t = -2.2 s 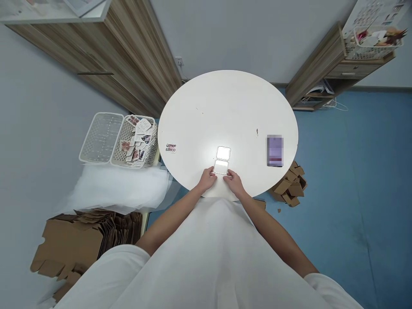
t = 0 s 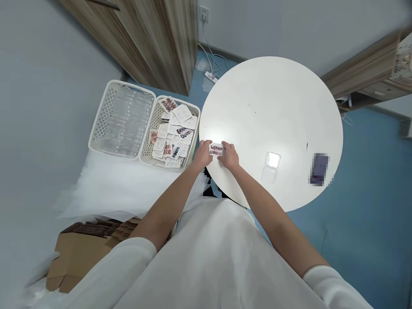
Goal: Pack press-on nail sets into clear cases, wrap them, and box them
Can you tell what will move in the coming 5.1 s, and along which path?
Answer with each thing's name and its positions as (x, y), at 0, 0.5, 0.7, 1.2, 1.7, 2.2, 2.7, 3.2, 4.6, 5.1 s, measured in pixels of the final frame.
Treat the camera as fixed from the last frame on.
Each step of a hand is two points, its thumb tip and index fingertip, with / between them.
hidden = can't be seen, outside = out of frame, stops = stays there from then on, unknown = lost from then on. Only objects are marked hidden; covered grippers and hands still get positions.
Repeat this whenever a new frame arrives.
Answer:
clear hinged plastic case: (271, 167) (271, 167) (271, 167) (271, 167) (271, 167) (271, 167) (271, 167) (272, 170) (284, 183) (289, 188)
white card of red press-on nails: (216, 149) (220, 152) (236, 157) (269, 180) (269, 175) (268, 174) (270, 174) (270, 177) (283, 192) (288, 198)
left hand: (210, 156)/(212, 143) (216, 158)/(218, 144) (230, 163)/(233, 148) (264, 186)/(265, 172) (263, 182)/(266, 169) (260, 180)/(264, 168) (265, 181)/(260, 168) (265, 181)/(263, 172) (278, 190)/(270, 185) (281, 195)/(273, 186)
right hand: (219, 158)/(222, 143) (224, 161)/(228, 145) (239, 165)/(244, 150) (271, 187)/(273, 174) (270, 183)/(272, 170) (270, 182)/(272, 169) (273, 185)/(278, 169) (274, 188)/(276, 172) (296, 196)/(290, 183) (305, 188)/(296, 180)

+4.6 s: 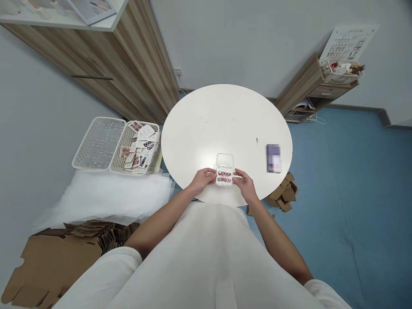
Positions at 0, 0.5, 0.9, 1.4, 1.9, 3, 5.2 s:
clear hinged plastic case: (225, 169) (230, 173) (232, 177) (236, 176) (239, 176) (234, 173) (174, 152)
white card of red press-on nails: (224, 177) (229, 182) (232, 179) (237, 177) (240, 176) (234, 174) (173, 152)
left hand: (218, 175)/(216, 174) (222, 179)/(221, 176) (225, 177)/(224, 175) (229, 175)/(228, 174) (233, 178)/(232, 177) (228, 179)/(223, 168) (171, 161)/(169, 153)
right hand: (235, 178)/(234, 170) (239, 169)/(236, 165) (244, 172)/(238, 167) (247, 178)/(242, 173) (247, 180)/(245, 173) (240, 176)/(240, 168) (175, 158)/(178, 152)

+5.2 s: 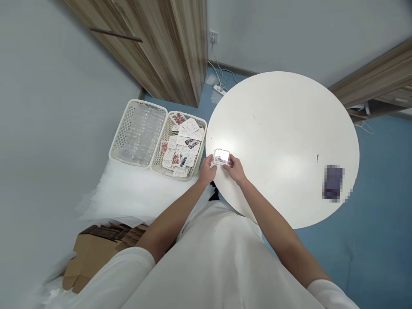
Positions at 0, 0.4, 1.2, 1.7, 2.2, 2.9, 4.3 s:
white foam wrapping sheet: hidden hidden (156, 196) (156, 196) (155, 198) (157, 191) (231, 201)
left hand: (215, 166)/(213, 155) (213, 170)/(210, 157) (196, 220)/(188, 211) (165, 235)/(157, 223) (162, 205)/(157, 199) (154, 197)/(142, 194) (212, 221)/(207, 203)
right hand: (224, 166)/(226, 157) (229, 170)/(234, 159) (218, 213)/(213, 206) (182, 216)/(177, 206) (169, 199)/(165, 187) (172, 193)/(166, 184) (247, 209)/(247, 198)

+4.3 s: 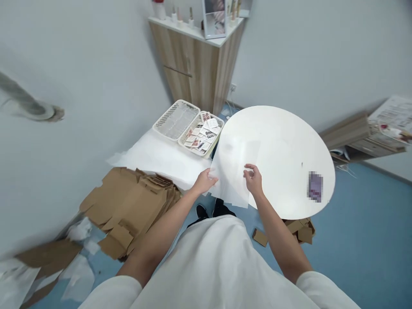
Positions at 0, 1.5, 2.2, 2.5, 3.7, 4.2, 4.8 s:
clear hinged plastic case: (230, 147) (230, 147) (230, 147) (230, 147) (241, 153) (268, 178) (268, 185)
white card of red press-on nails: (230, 147) (230, 147) (230, 147) (230, 147) (241, 154) (268, 179) (268, 187)
white foam wrapping sheet: (234, 170) (261, 175) stops
left hand: (218, 179)/(215, 169) (254, 179)/(254, 168) (253, 182)/(255, 171) (247, 174)/(247, 162) (232, 159)/(233, 154) (260, 184)/(262, 179) (262, 191)/(262, 185)
right hand: (246, 171)/(247, 166) (275, 188)/(284, 174) (267, 191)/(272, 178) (265, 182)/(272, 171) (247, 158)/(246, 155) (274, 188)/(271, 182) (270, 197)/(270, 188)

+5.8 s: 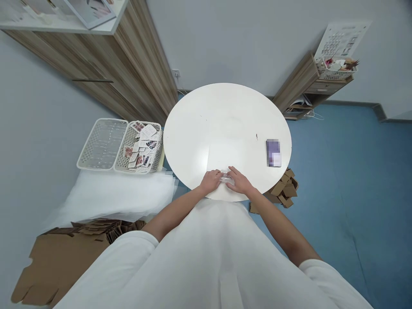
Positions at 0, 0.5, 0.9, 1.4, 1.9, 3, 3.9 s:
left hand: (221, 182)/(224, 177) (222, 178)/(225, 174) (220, 166)/(220, 168) (210, 165)/(213, 155) (221, 174)/(228, 166) (220, 173)/(227, 165) (227, 186)/(233, 171)
right hand: (228, 185)/(226, 177) (234, 180)/(232, 175) (235, 167)/(233, 167) (233, 164)/(231, 165) (232, 163)/(233, 163) (234, 170)/(250, 165) (236, 170)/(237, 173)

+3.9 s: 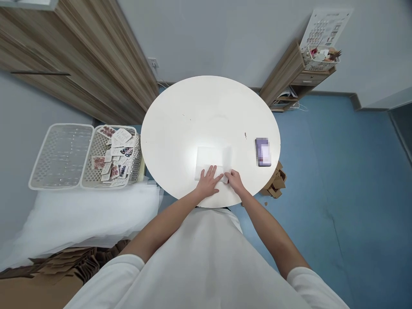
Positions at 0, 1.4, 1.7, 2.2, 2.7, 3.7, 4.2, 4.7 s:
white foam wrapping sheet: (214, 164) (201, 169) (202, 169) (207, 164) (207, 165) (208, 167) (207, 172) (207, 172)
left hand: (218, 190)/(223, 174) (197, 183)/(188, 177) (196, 182)/(194, 183) (206, 181)/(202, 185) (210, 188)/(211, 182) (207, 184)/(211, 175) (203, 185)/(204, 181) (202, 176)/(201, 173)
right hand: (226, 174)/(227, 177) (210, 181)/(210, 171) (210, 181)/(210, 171) (209, 181)/(210, 172) (212, 177)/(212, 172) (213, 188)/(208, 174) (212, 181)/(212, 182) (212, 171)/(212, 170)

